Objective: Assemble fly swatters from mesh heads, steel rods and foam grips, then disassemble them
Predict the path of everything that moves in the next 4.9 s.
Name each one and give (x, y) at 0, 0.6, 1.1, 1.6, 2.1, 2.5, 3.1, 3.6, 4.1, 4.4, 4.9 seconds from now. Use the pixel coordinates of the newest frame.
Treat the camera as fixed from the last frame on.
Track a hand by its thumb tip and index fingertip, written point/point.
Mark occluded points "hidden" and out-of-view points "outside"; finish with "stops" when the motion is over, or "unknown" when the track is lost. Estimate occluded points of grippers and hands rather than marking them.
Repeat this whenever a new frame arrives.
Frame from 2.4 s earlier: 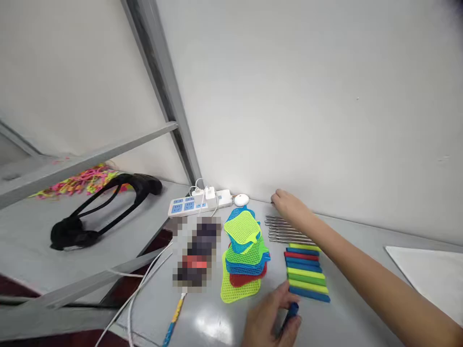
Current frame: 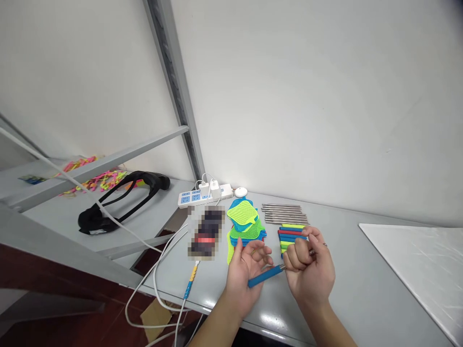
blue foam grip: (265, 276) (252, 271) (252, 229) (255, 246) (258, 255) (265, 301) (272, 307) (272, 291) stops
telescopic steel rod: (295, 260) (275, 250) (261, 216) (267, 234) (274, 242) (290, 291) (298, 311) (297, 295) stops
blue mesh swatter head: (239, 202) (239, 202) (240, 204) (246, 206) (299, 225) (345, 324) outside (367, 323) (363, 318) (364, 320) (361, 314)
left hand: (244, 239)/(262, 246) (240, 237)/(259, 245) (255, 228)/(258, 233) (257, 246)/(258, 247) (260, 256)/(261, 258) (276, 305)/(265, 314) (285, 319)/(269, 316) (280, 298)/(266, 298) (281, 298)/(265, 297) stops
right hand: (311, 234)/(308, 239) (280, 224)/(271, 232) (246, 199)/(248, 197) (254, 202)/(262, 207) (322, 226)/(318, 221) (326, 286)/(319, 296) (332, 333)/(322, 328) (327, 300)/(321, 302) stops

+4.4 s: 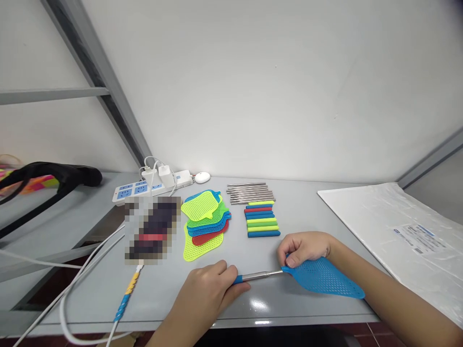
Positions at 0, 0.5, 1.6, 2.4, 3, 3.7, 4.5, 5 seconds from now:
blue foam grip: (237, 280) (238, 277) (240, 278) hidden hidden (257, 262) hidden hidden
telescopic steel rod: (261, 275) (262, 273) (261, 273) (270, 240) (239, 269) (234, 260) (230, 271) (237, 240)
blue mesh swatter head: (326, 278) (323, 272) (321, 269) (276, 182) (186, 249) (173, 249) (125, 265) (97, 225)
left hand: (244, 280)/(229, 286) (245, 281)/(230, 283) (245, 283)/(229, 286) (277, 250)/(282, 243) (201, 250)/(221, 234) (205, 246)/(226, 232) (167, 261)/(194, 253) (166, 224)/(185, 227)
right hand: (290, 268)/(288, 272) (289, 270)/(286, 273) (288, 273)/(285, 271) (274, 237)/(262, 236) (248, 277)/(244, 281) (252, 264)/(261, 280) (267, 276)/(285, 290) (300, 251)/(314, 261)

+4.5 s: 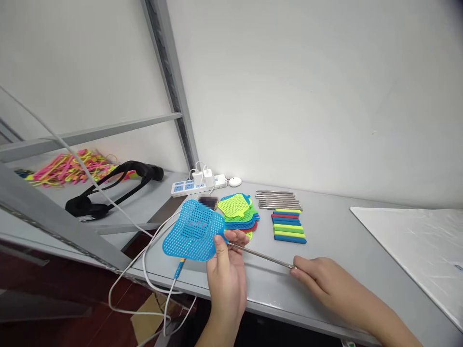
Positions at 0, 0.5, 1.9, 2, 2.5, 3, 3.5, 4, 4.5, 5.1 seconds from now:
blue foam grip: hidden hidden hidden hidden hidden hidden hidden (310, 241) (303, 250) (312, 242)
telescopic steel rod: (262, 255) (267, 234) (221, 210) (225, 210) (250, 213) (275, 228) (272, 232) (262, 225) (282, 241) (293, 229)
blue mesh swatter head: (194, 232) (179, 203) (106, 153) (111, 157) (136, 168) (181, 195) (213, 208) (194, 201) (240, 211) (257, 198)
left hand: (219, 235)/(236, 235) (219, 209)/(230, 215) (246, 208)/(259, 219) (247, 209)/(261, 219) (236, 203)/(248, 210) (188, 198)/(206, 197) (232, 211)/(249, 214) (213, 203)/(229, 205) (259, 220)/(278, 228) (279, 209)/(295, 216)
right hand: (292, 269)/(309, 286) (326, 258)/(342, 270) (340, 257)/(351, 267) (344, 258)/(356, 268) (347, 255)/(352, 260) (346, 257)/(352, 260) (300, 248)/(315, 260) (310, 250)/(321, 258) (302, 258)/(315, 279) (308, 248)/(302, 247)

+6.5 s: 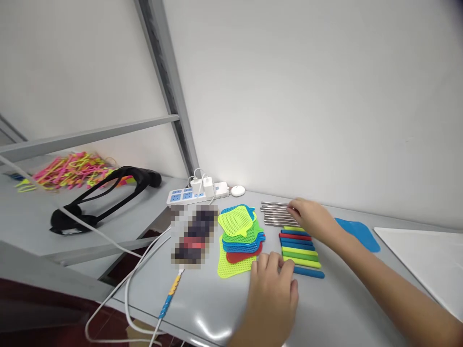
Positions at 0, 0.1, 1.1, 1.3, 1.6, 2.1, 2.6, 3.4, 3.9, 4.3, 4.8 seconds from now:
blue foam grip: (307, 272) (307, 270) (285, 266) (281, 270) (277, 275) (273, 277) (267, 288) (274, 285) (281, 299) (262, 269) (241, 238)
telescopic steel rod: (278, 203) (277, 203) (328, 211) (331, 229) (299, 254) hidden hidden hidden hidden hidden (251, 219)
left hand: (291, 283)/(296, 275) (291, 285)/(294, 272) (281, 265)/(283, 268) (289, 266)/(288, 269) (290, 268)/(283, 267) (287, 272)/(291, 275) (284, 281)/(288, 285) (290, 282)/(292, 279) (242, 251)/(274, 268) (253, 247)/(262, 254) (244, 240)/(248, 234)
right hand: (291, 208)/(291, 215) (282, 201)/(282, 207) (359, 192)/(355, 190) (386, 207)/(361, 213) (360, 204)/(340, 234) (289, 225)/(291, 258) (267, 242)/(276, 273) (294, 241)/(294, 270) (359, 252)/(345, 289) (301, 212)/(295, 241) (248, 206)/(246, 205)

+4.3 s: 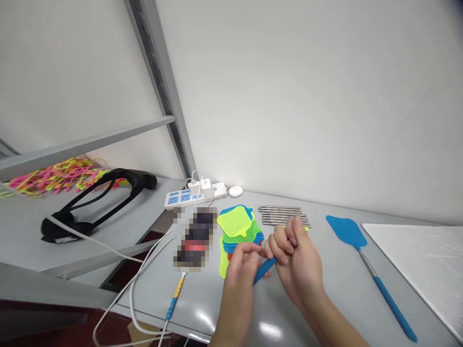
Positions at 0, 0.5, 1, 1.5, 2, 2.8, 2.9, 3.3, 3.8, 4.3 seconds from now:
blue foam grip: (264, 270) (242, 239) (246, 247) (245, 248) (287, 312) (286, 305) (286, 305) (295, 295) (291, 295) (290, 294)
telescopic steel rod: hidden (250, 221) (256, 228) (253, 233) (310, 288) (305, 284) (305, 284) (321, 284) (316, 285) (315, 286)
blue mesh swatter head: (236, 210) (234, 210) (239, 218) (281, 194) (361, 249) (354, 254) (354, 254) (376, 262) (375, 265) (372, 264)
lime green mesh swatter head: (236, 222) (234, 221) (236, 232) stops
left hand: (255, 250)/(263, 256) (245, 241)/(248, 235) (246, 247)/(250, 248) (246, 251)/(250, 248) (297, 313)/(290, 330) (291, 308)/(287, 313) (292, 308)/(287, 313) (306, 299)/(293, 310) (300, 298)/(294, 302) (300, 298)/(293, 299)
right hand: (300, 217)/(294, 245) (246, 207)/(244, 206) (250, 214)/(252, 215) (295, 203)/(294, 209) (348, 260)/(350, 284) (338, 268)/(331, 288) (338, 268)/(332, 289) (350, 272)/(351, 299) (350, 278)/(347, 304) (349, 277)/(350, 308)

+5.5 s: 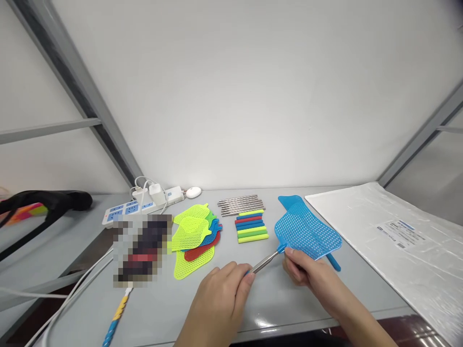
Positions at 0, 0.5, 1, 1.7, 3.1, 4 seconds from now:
blue foam grip: (332, 259) (332, 259) (332, 259) (332, 259) (118, 323) outside
telescopic steel rod: (309, 229) (309, 229) (309, 229) (309, 229) (281, 277) (307, 297)
blue foam grip: hidden hidden hidden hidden (114, 328) (62, 345)
telescopic steel rod: (265, 262) (260, 251) (260, 256) (272, 270) (282, 291) (311, 315)
blue mesh swatter head: (307, 234) (300, 233) (306, 240) (315, 251) (439, 302) hidden
left hand: (251, 276)/(251, 273) (245, 259)/(245, 263) (247, 263)/(248, 268) (261, 280)/(261, 278) (185, 291)/(198, 317) (143, 301)/(156, 344)
right hand: (287, 246)/(303, 277) (279, 243)/(292, 271) unknown

